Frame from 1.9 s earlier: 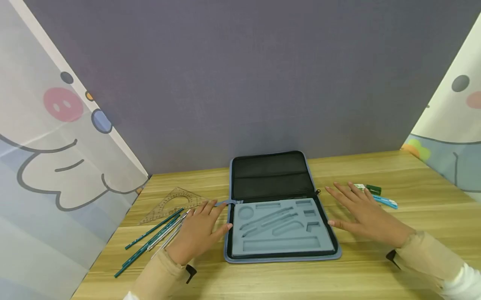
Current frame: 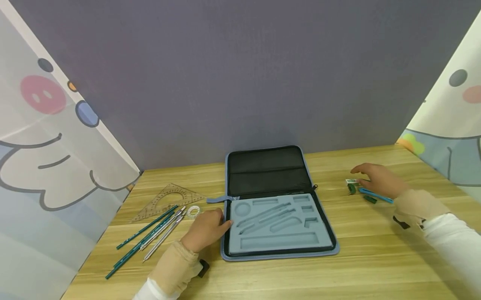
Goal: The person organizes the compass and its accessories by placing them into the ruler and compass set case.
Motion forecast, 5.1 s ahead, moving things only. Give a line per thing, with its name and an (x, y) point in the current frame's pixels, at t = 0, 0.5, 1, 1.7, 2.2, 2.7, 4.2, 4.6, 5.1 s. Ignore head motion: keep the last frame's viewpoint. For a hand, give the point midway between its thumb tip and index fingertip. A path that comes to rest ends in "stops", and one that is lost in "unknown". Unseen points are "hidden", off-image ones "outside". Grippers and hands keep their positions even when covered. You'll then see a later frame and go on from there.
small white and green eraser: (351, 181) (350, 180) (351, 181) (349, 179) (340, 182) (330, 185) (302, 194) (299, 197) (297, 198)
right hand: (360, 178) (355, 183) (354, 186) (353, 184) (344, 186) (334, 189) (306, 199) (300, 201) (298, 202)

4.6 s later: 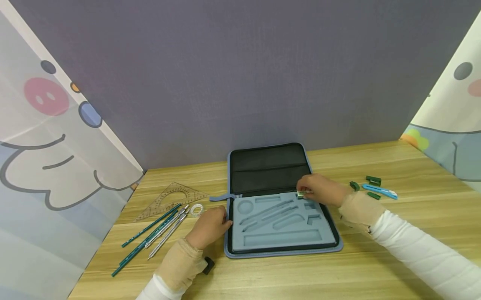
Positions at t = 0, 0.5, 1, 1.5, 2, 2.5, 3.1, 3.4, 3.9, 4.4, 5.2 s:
right hand: (303, 198) (301, 200) (302, 200) (302, 198) (302, 199) (301, 200) (301, 200) (302, 200) (316, 196) (338, 191) (366, 182)

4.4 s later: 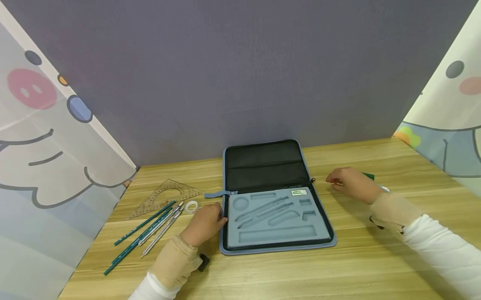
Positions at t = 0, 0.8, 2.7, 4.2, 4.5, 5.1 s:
dark green pencil sharpener: hidden hidden (367, 177) (342, 177) (332, 181) (315, 189)
right hand: (333, 187) (360, 178) (374, 180) (347, 180) (336, 184) (319, 194)

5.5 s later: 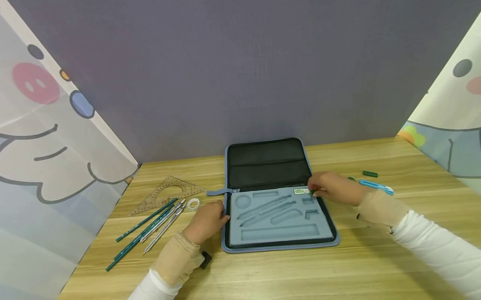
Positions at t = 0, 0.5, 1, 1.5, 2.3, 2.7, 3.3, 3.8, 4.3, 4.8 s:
dark green pencil sharpener: (313, 193) (307, 198) stops
right hand: (315, 198) (310, 203) (308, 206) (307, 205) (307, 203) (307, 203) (322, 195) (347, 185) (366, 182) (379, 186)

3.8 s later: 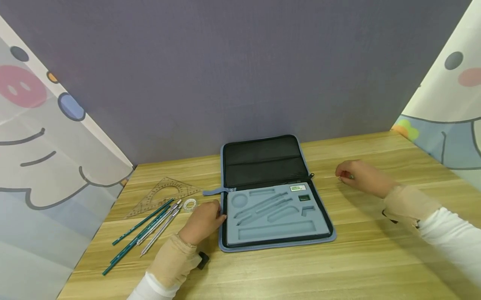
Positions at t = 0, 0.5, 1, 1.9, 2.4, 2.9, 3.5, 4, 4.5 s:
blue utility knife: (369, 182) (369, 182) (364, 178) (364, 178) (352, 177) (336, 182) (313, 192) (299, 200) (287, 207)
right hand: (343, 181) (361, 178) (374, 181) (371, 183) (358, 183) (342, 187) (318, 198) (303, 207) (291, 213)

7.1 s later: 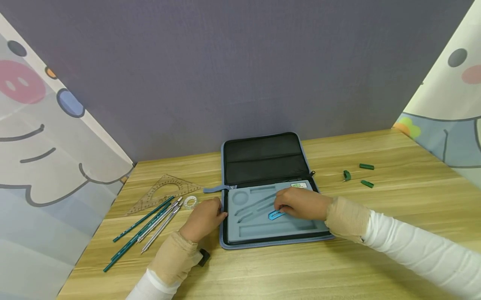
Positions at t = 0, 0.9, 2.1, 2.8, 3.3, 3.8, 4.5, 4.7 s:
green angled compass attachment: (347, 175) (347, 175) hidden hidden (345, 171) (344, 172) (328, 178) (323, 181)
right hand: (281, 218) (285, 213) (338, 175) (344, 173) (347, 176) (345, 178) (328, 183) (323, 186)

